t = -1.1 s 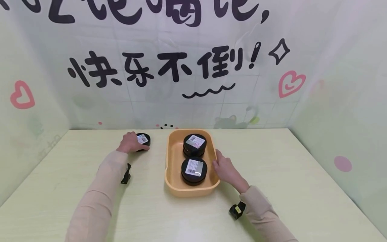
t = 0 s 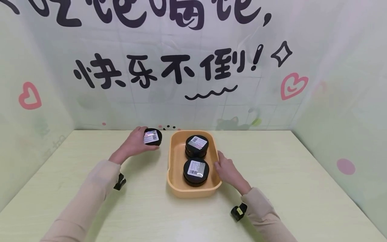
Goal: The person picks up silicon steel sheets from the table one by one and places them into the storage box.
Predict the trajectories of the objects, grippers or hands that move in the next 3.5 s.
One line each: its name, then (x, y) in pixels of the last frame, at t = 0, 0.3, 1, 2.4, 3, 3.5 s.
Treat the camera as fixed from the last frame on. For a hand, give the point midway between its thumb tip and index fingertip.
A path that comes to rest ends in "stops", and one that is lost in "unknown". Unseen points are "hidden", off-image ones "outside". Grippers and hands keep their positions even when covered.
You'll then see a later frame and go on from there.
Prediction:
round black silicon steel sheet with white label: (152, 137) (157, 138) (174, 144) (195, 166) (197, 169) (198, 168)
left hand: (147, 138) (154, 139) (172, 144) (192, 164) (194, 167) (194, 167)

